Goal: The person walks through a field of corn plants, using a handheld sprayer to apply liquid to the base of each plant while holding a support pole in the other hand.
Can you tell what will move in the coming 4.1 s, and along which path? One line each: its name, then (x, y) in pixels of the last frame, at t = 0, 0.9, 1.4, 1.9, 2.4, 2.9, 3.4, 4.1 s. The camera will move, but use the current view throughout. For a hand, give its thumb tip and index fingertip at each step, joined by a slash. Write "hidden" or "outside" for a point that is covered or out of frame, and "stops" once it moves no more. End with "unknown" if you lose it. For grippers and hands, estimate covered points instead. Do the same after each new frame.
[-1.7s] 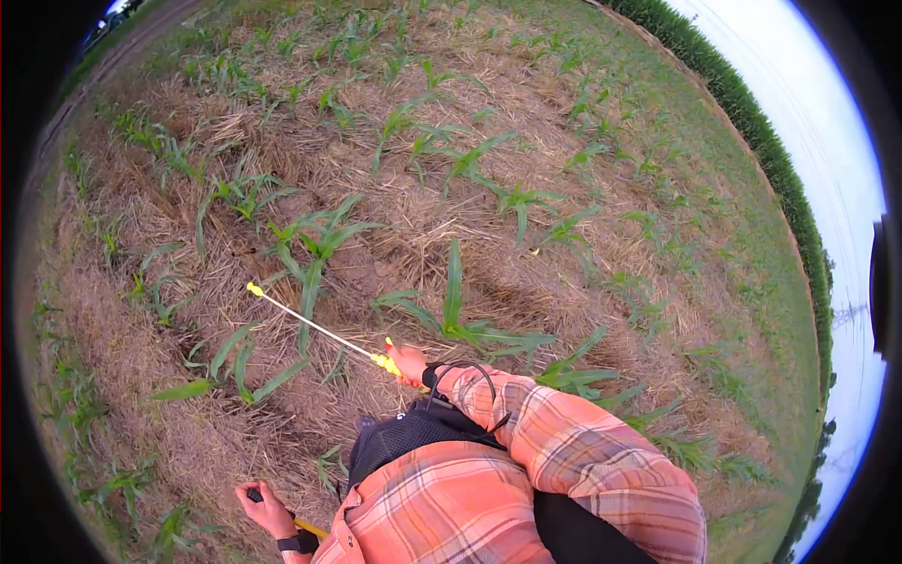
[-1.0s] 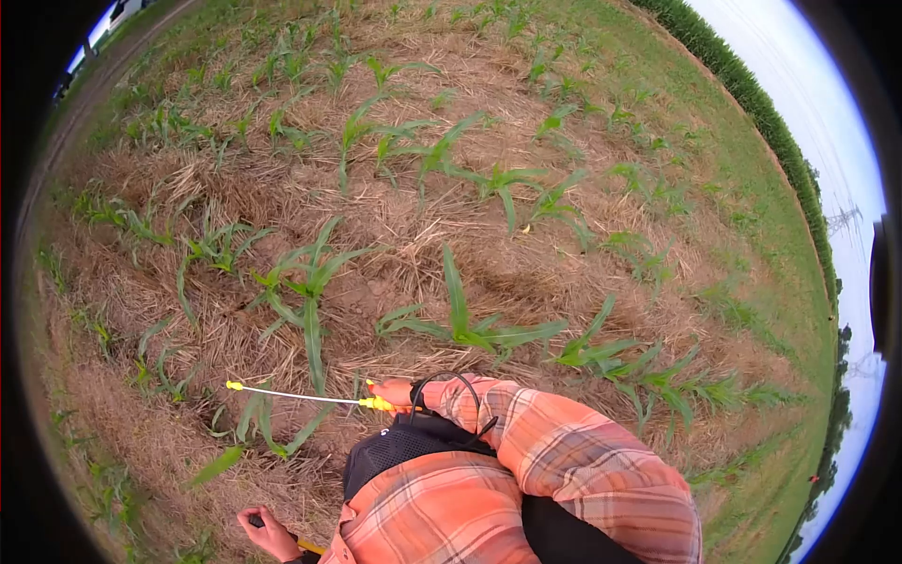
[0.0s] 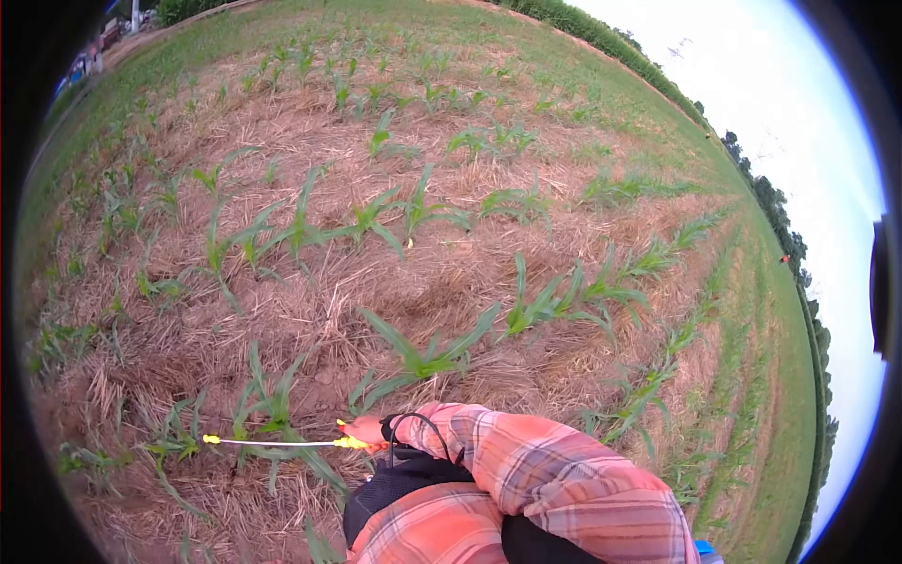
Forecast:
spray wand with yellow nozzle: hidden (258, 530) (190, 445) (167, 509) outside (143, 550) (91, 465) hidden

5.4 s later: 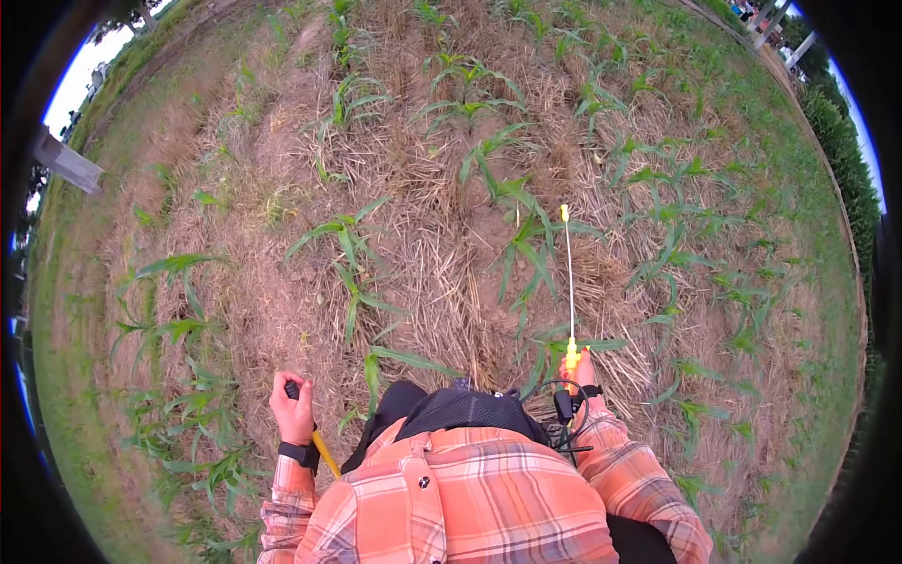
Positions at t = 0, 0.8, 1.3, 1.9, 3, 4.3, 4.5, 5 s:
spray wand with yellow nozzle: (571, 290) (427, 213) (365, 206) (466, 140) (394, 75) (468, 43) (463, 39) (391, 28)
yellow pole with black grip: (316, 437) (251, 332) (243, 295) (287, 168) (258, 111) (320, 29) (317, 29) (296, 29)
left hand: (307, 383)/(300, 386) (250, 287)/(243, 291) (241, 253)/(235, 256) (290, 139)/(285, 140) (264, 97)/(259, 98) (322, 23)/(319, 22) (321, 22)/(317, 22) (300, 24)/(296, 25)
right hand: (587, 347)/(563, 360) (475, 251)/(464, 275) (423, 219)/(421, 246) (503, 171)/(490, 192) (428, 87)/(419, 104) (487, 58)/(474, 68) (482, 54)/(469, 63) (420, 31)/(413, 41)

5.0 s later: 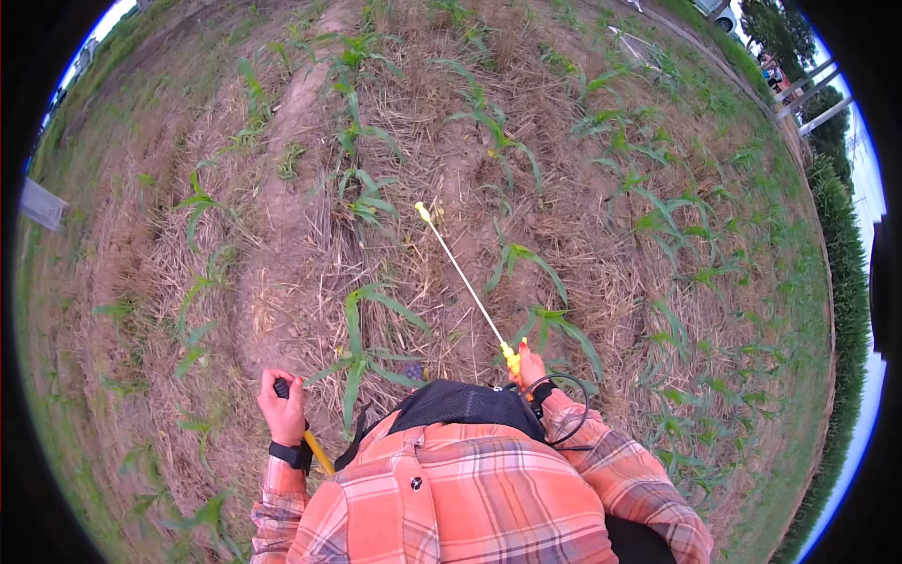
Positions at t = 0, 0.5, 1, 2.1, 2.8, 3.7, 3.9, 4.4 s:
spray wand with yellow nozzle: (469, 288) (422, 271) (535, 212) (417, 121) (460, 91) (530, 80) (512, 65) (423, 32)
yellow pole with black grip: (307, 436) (296, 396) (347, 280) (301, 153) (342, 79) (386, 26) (371, 22) (341, 17)
left hand: (297, 380)/(290, 383) (288, 342)/(281, 345) (345, 228)/(338, 229) (304, 126)/(298, 128) (341, 63)/(336, 62) (388, 18)/(383, 17) (373, 14)/(369, 14) (341, 12)/(337, 12)
right hand: (526, 343)/(512, 365) (485, 307)/(478, 329) (563, 257)/(548, 269) (474, 142)/(468, 166) (500, 114)/(493, 131) (552, 104)/(538, 112) (533, 87)/(521, 96) (458, 40)/(453, 51)

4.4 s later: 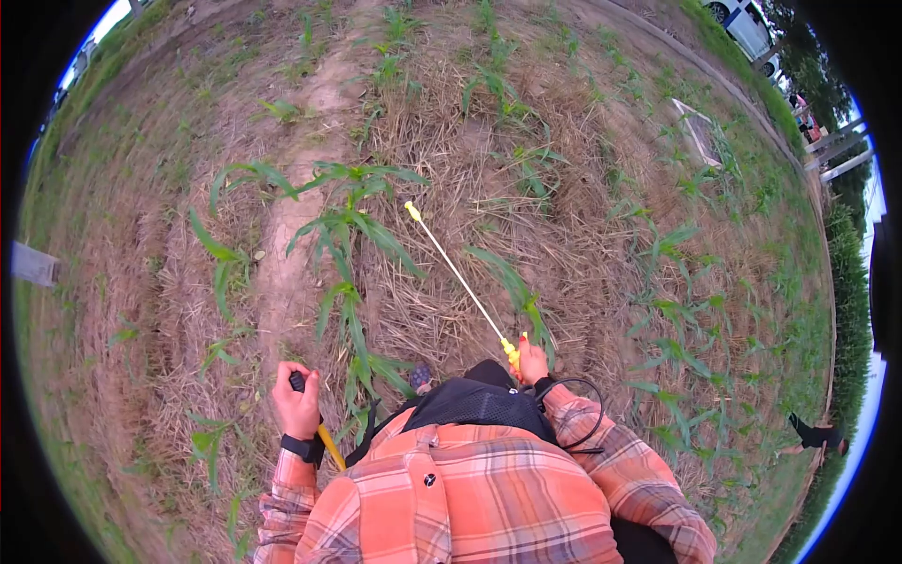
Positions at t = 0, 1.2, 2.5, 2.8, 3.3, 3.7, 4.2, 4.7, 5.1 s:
spray wand with yellow nozzle: (465, 286) (602, 213) (433, 101) (476, 79) (558, 84) (565, 84) (483, 28) (445, 20) (489, 23)
yellow pole with black grip: (321, 429) (389, 225) (336, 87) (382, 77) (426, 26) (428, 20) (401, 28) outside outside
left hand: (312, 376)/(304, 379) (372, 170)/(364, 171) (332, 73)/(327, 73) (382, 62)/(379, 60) (423, 16)/(419, 14) (424, 10)/(420, 8) (400, 18)/(397, 17) outside outside
right hand: (525, 337)/(512, 361) (615, 260)/(597, 270) (486, 115)/(484, 132) (514, 102)/(506, 117) (574, 111)/(559, 115) (576, 108)/(562, 112) (512, 44)/(504, 53) (479, 27)/(476, 35) (511, 34)/(502, 40)

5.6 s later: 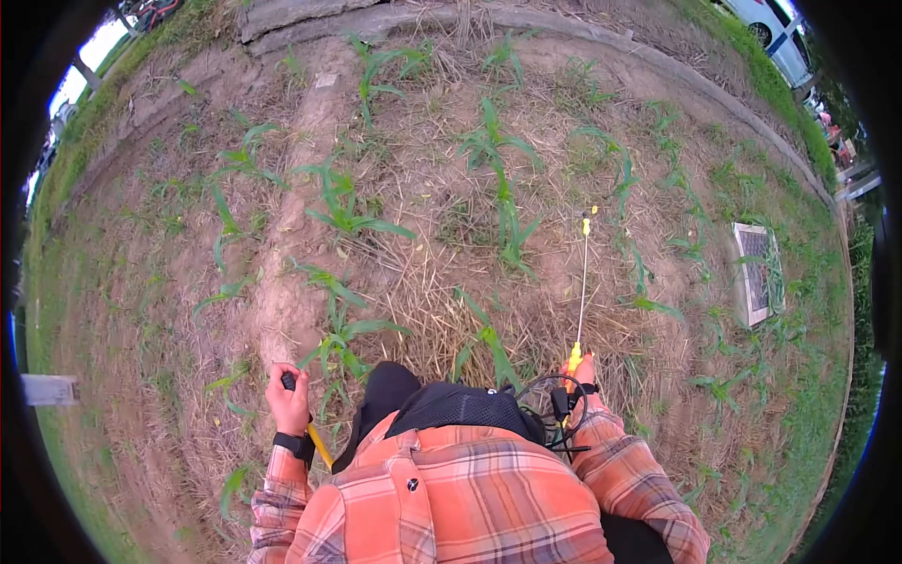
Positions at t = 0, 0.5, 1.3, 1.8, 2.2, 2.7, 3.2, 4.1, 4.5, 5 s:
spray wand with yellow nozzle: (582, 296) (508, 226) (349, 173) (442, 89) (477, 70) (343, 85) (249, 146) (309, 40) (254, 77) (178, 145)
yellow pole with black grip: (310, 429) (264, 342) (238, 265) (259, 219) (250, 208) (221, 224) (206, 206) (195, 107) (175, 132) (136, 162)
left hand: (303, 373)/(296, 376) (262, 293)/(256, 295) (233, 228)/(227, 232) (249, 193)/(243, 196) (237, 189)/(233, 191) (211, 214)/(207, 217) (194, 203)/(191, 206) (188, 111)/(185, 112) (175, 128)/(172, 130) (136, 159)/(134, 163)
right hand: (589, 352)/(568, 361) (534, 275)/(514, 291) (403, 181)/(403, 205) (471, 114)/(457, 130) (493, 95)/(479, 104) (378, 90)/(373, 108) (286, 116)/(294, 127) (330, 41)/(325, 53) (274, 66)/(274, 77) (198, 110)/(203, 113)

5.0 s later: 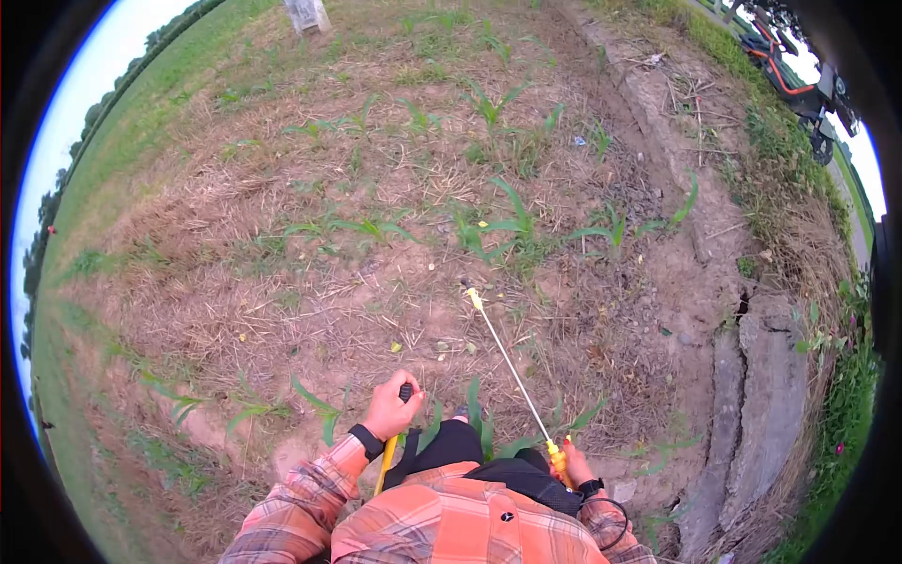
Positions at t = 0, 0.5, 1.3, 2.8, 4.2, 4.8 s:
spray wand with yellow nozzle: (517, 378) (604, 305) (514, 224) (314, 159) (170, 262) (170, 222)
yellow pole with black grip: (392, 441) (385, 429) (332, 410) (212, 319) (131, 335) (112, 329)
left hand: (424, 396)/(416, 391) (393, 358)/(382, 357) (309, 357)/(303, 363) (198, 312)/(195, 316) (127, 341)/(125, 343) (109, 332)/(108, 335)
right hand: (570, 439)/(553, 462) (632, 355)/(614, 372) (558, 252)/(552, 276) (346, 159)/(345, 176) (185, 238)/(191, 247) (184, 212)/(185, 224)

